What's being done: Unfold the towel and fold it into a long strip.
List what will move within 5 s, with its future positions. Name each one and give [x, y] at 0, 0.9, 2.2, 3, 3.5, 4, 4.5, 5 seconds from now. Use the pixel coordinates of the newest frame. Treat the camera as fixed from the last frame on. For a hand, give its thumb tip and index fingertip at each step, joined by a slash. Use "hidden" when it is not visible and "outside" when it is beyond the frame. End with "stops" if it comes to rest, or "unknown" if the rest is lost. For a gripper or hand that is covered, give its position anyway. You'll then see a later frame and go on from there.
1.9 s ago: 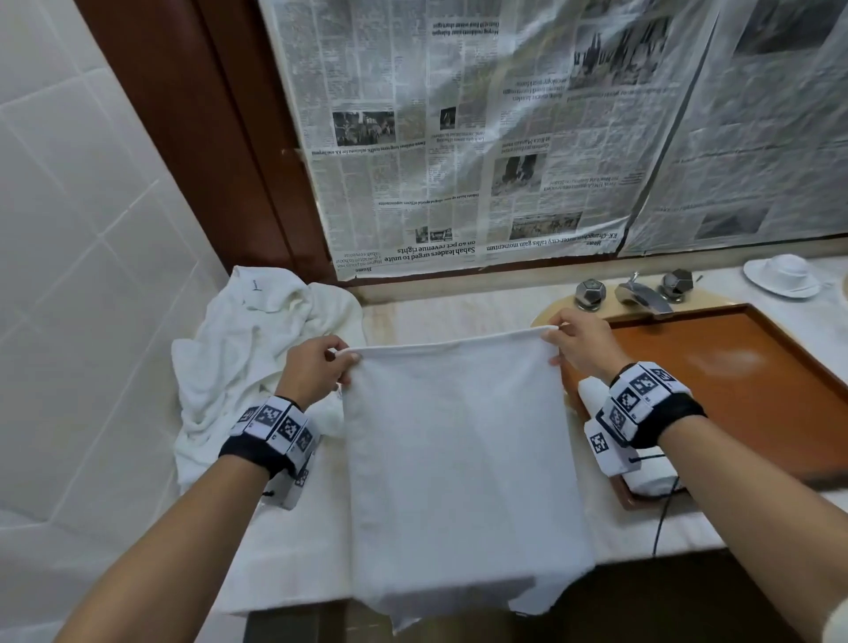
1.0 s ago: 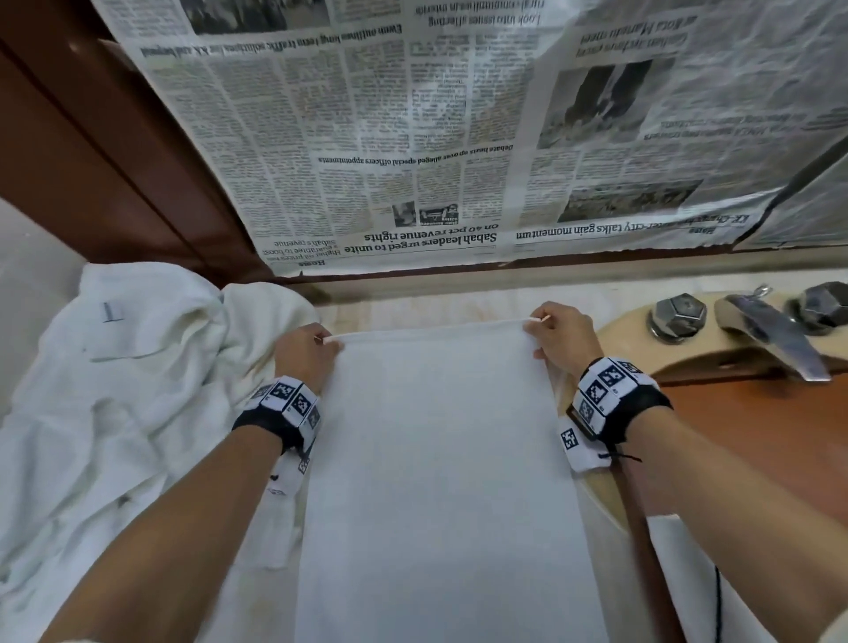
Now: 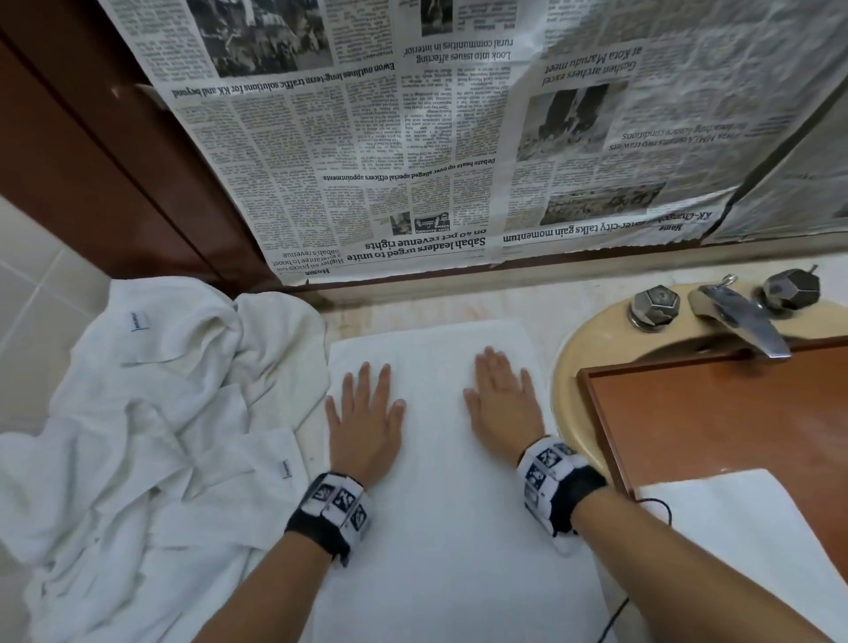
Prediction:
white hand towel: [448, 484] [441, 526] [457, 496] [397, 509] [392, 500] [401, 499] [403, 480] [405, 480]
left hand: [398, 401]/[384, 368] [389, 493]/[375, 448] [524, 367]/[532, 370] [388, 360]/[396, 359] [344, 408]/[351, 390] [337, 390]/[350, 377] [335, 379]/[343, 361] [354, 374]/[348, 346]
right hand: [473, 385]/[483, 356] [494, 484]/[500, 435] [561, 485]/[567, 483] [427, 483]/[429, 489] [365, 507]/[365, 505] [409, 405]/[416, 396] [452, 368]/[450, 360] [420, 366]/[425, 336]

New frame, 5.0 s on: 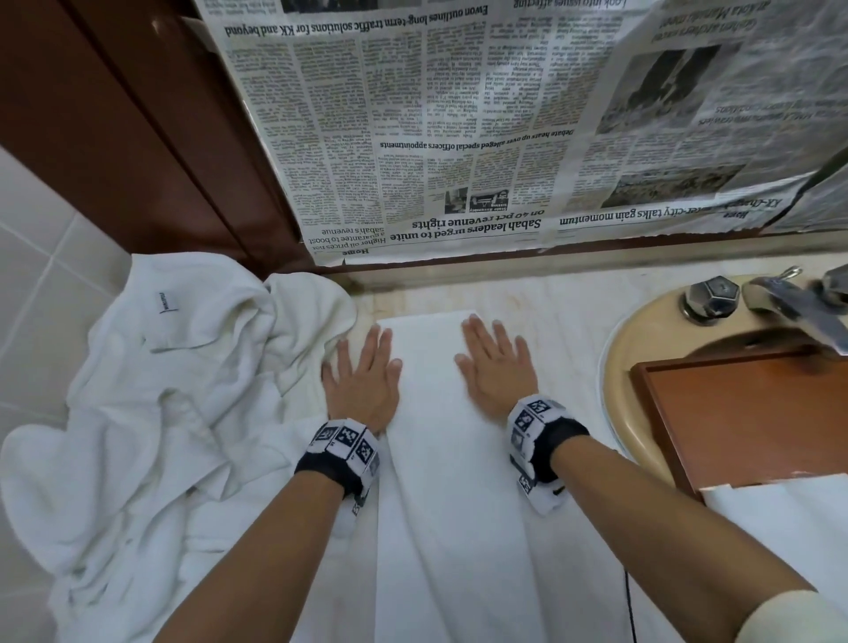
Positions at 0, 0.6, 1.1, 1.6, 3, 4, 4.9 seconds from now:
white hand towel: [448, 475] [454, 498] [455, 515] [476, 501] [465, 536] [466, 527] [468, 516]
left hand: [392, 362]/[383, 332] [393, 415]/[381, 377] [413, 474]/[395, 432] [447, 478]/[428, 427] [393, 472]/[406, 474] [406, 467]/[390, 425] [435, 506]/[420, 462]
right hand: [463, 356]/[467, 324] [496, 409]/[503, 372] [486, 466]/[488, 419] [497, 466]/[494, 411] [410, 624]/[410, 602] [518, 487]/[526, 435] [486, 517]/[487, 465]

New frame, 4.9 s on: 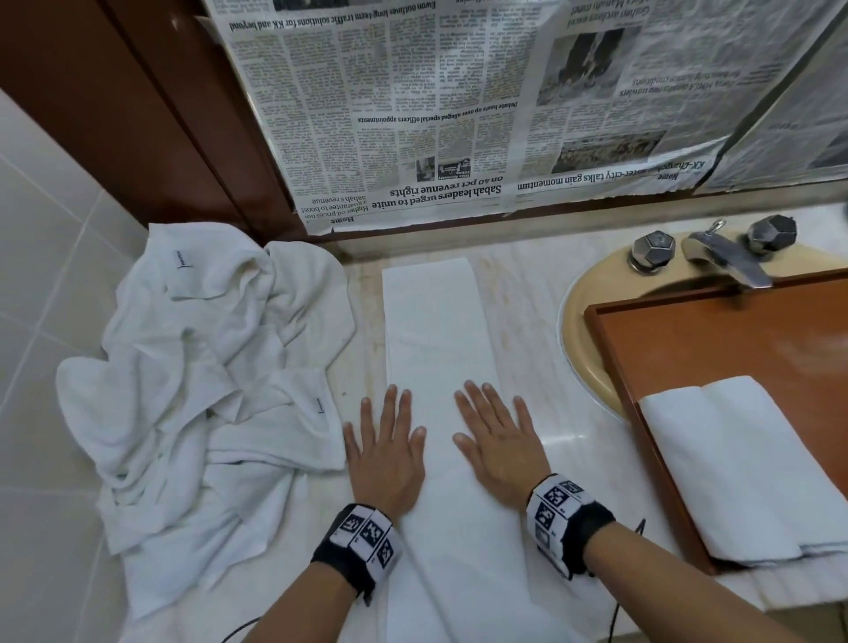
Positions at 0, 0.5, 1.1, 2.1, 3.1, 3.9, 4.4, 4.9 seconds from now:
white hand towel: [447, 437] [465, 429] [464, 448] [463, 469] [460, 462] [465, 450] [469, 426] [474, 447]
left hand: [418, 430]/[405, 398] [423, 383]/[403, 354] [411, 446]/[416, 421] [407, 499]/[421, 495] [425, 537]/[415, 486] [439, 446]/[428, 405] [447, 428]/[437, 401] [459, 508]/[451, 491]
right hand: [461, 434]/[462, 396] [479, 371]/[474, 340] [497, 439]/[496, 410] [455, 623]/[443, 578] [475, 533]/[473, 478] [487, 463]/[477, 409] [507, 415]/[508, 387] [532, 519]/[552, 522]

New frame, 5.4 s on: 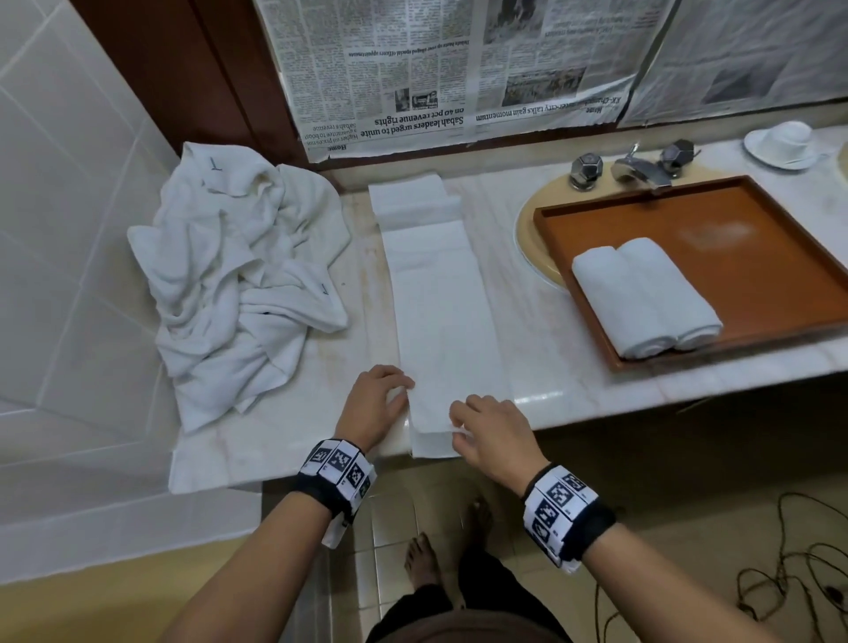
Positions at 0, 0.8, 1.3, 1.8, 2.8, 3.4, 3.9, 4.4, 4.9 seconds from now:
white hand towel: [437, 318] [440, 315] [442, 309] [447, 302] [440, 311] [441, 301] stops
left hand: [406, 395]/[414, 388] [428, 404]/[420, 373] [434, 376]/[429, 347] [427, 380]/[417, 351] [445, 442]/[443, 420] [421, 403]/[427, 398] [439, 419]/[433, 407] [423, 391]/[425, 383] [447, 404]/[434, 390]
right hand: [453, 430]/[456, 422] [457, 404]/[460, 370] [458, 382]/[454, 357] [475, 375]/[474, 348] [502, 432]/[489, 423] [503, 411]/[493, 402] [491, 398]/[488, 392] [496, 366]/[501, 370] [489, 393]/[482, 381]

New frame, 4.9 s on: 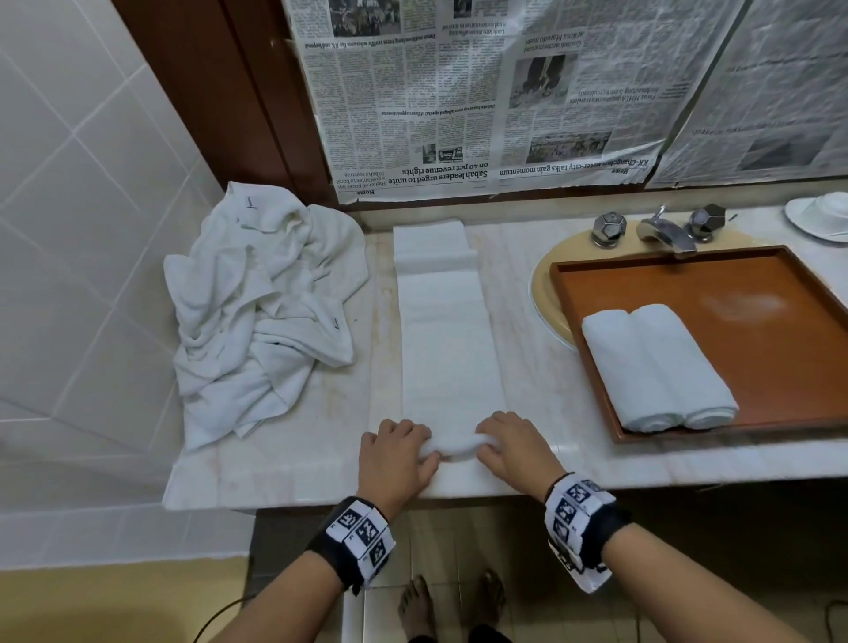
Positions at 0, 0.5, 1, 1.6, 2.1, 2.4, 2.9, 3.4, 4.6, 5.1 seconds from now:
white hand towel: [447, 345] [446, 340] [448, 341] [444, 341] [445, 339] [447, 338] [448, 347] [453, 359] [458, 369] [450, 376]
left hand: [437, 455]/[426, 438] [427, 415]/[416, 418] [444, 441]/[436, 424] [430, 415]/[416, 413] [437, 411]/[428, 411] [435, 411]/[423, 395] [439, 417]/[430, 411] [456, 456]/[446, 422] [463, 445]/[441, 410] [454, 422]/[424, 425]
right hand: [481, 448]/[477, 434] [482, 455]/[482, 435] [491, 428]/[489, 421] [478, 430]/[479, 414] [486, 402]/[485, 400] [484, 448]/[478, 419] [483, 414]/[483, 405] [474, 421]/[478, 419] [465, 438]/[483, 426] [477, 411]/[481, 409]

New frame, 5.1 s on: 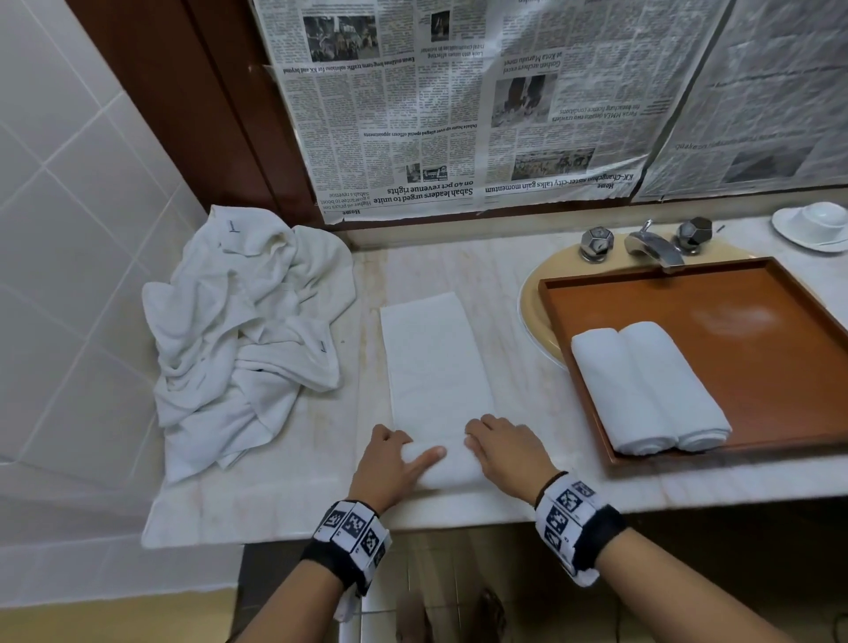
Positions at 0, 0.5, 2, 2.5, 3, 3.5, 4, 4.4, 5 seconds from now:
white hand towel: [437, 400] [440, 402] [445, 416] [447, 414] [449, 423] [455, 436] [450, 431] [447, 443] [455, 453]
left hand: [442, 449]/[412, 451] [451, 484]/[433, 439] [439, 439]/[423, 427] [440, 434]/[431, 422] [453, 467]/[439, 429] [460, 479]/[442, 425] [461, 474]/[438, 420] [457, 463]/[438, 442] [452, 489]/[434, 431]
right hand: [465, 438]/[469, 434] [448, 444]/[480, 460] [457, 481]/[470, 434] [467, 441]/[477, 428] [459, 466]/[469, 444] [463, 460]/[474, 449] [463, 463]/[466, 420] [476, 499]/[473, 435] [468, 476]/[471, 434]

